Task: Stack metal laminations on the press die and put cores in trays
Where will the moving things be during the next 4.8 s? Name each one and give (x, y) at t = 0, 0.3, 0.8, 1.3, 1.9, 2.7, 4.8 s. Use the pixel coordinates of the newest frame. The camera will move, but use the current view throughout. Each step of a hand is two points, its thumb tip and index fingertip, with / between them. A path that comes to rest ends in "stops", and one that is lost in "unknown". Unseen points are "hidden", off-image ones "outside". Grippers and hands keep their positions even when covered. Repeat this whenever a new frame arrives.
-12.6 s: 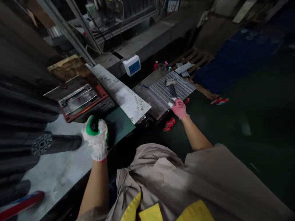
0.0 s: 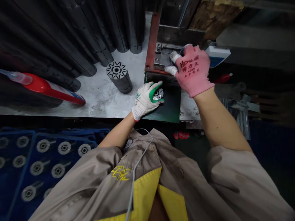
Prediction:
slotted steel rotor core: (158, 95) (157, 98) (157, 97) (158, 93) (164, 94) (166, 97) hidden
left hand: (167, 101)/(160, 83) (166, 101)/(161, 84) (165, 102)/(161, 84) (162, 96)/(161, 83) (157, 90)/(156, 80) (174, 100)/(173, 84) (110, 154)/(102, 137)
right hand: (163, 66)/(171, 68) (164, 94)/(159, 93) (160, 96)/(158, 95) (173, 103)/(170, 99) (154, 107)/(161, 81) (178, 100)/(177, 93) unknown

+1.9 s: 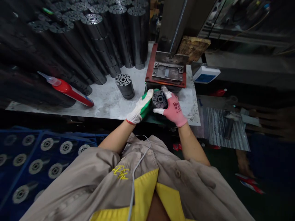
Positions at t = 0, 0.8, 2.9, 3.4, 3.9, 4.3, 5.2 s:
slotted steel rotor core: (159, 100) (161, 101) hidden (44, 216) (52, 220) hidden hidden
slotted steel rotor core: (124, 81) (124, 81) (124, 81) (124, 81) (124, 81) (127, 82) (155, 100)
left hand: (154, 97)/(154, 89) (168, 105)/(167, 92) (109, 150)/(104, 134) (55, 198)/(40, 206) (73, 170)/(58, 170) (136, 87)/(127, 70) (162, 106)/(155, 91)
right hand: (152, 111)/(158, 90) (172, 106)/(172, 100) unknown

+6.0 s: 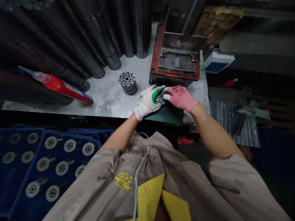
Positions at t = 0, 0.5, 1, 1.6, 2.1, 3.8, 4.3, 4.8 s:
left hand: (166, 103)/(165, 87) (169, 103)/(162, 87) (165, 102)/(162, 87) (169, 102)/(162, 87) (167, 103)/(164, 88) (169, 102)/(162, 87) (167, 101)/(164, 88) (168, 95)/(164, 88)
right hand: (163, 97)/(163, 98) (169, 71)/(179, 69) (163, 88)/(162, 87) (167, 93)/(165, 92) (174, 70)/(179, 66) (170, 70)/(174, 68) (165, 96)/(162, 98) (168, 67)/(178, 66)

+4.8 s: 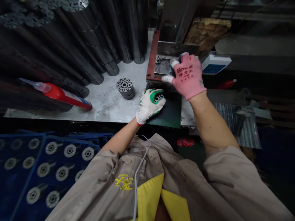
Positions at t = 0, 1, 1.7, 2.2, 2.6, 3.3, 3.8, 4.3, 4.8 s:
left hand: (165, 99)/(162, 92) (165, 108)/(162, 93) (163, 107)/(164, 94) (167, 105)/(162, 92) (167, 106)/(161, 92) (162, 106)/(162, 93) (164, 101)/(162, 93) (166, 108)/(161, 91) (166, 108)/(162, 91)
right hand: (163, 73)/(174, 71) (165, 83)/(167, 82) (160, 103)/(159, 104) (166, 78)/(170, 78) (163, 96)/(163, 94) (161, 102)/(159, 103) (164, 71)/(175, 71) (164, 100)/(162, 99) (166, 84)/(167, 84)

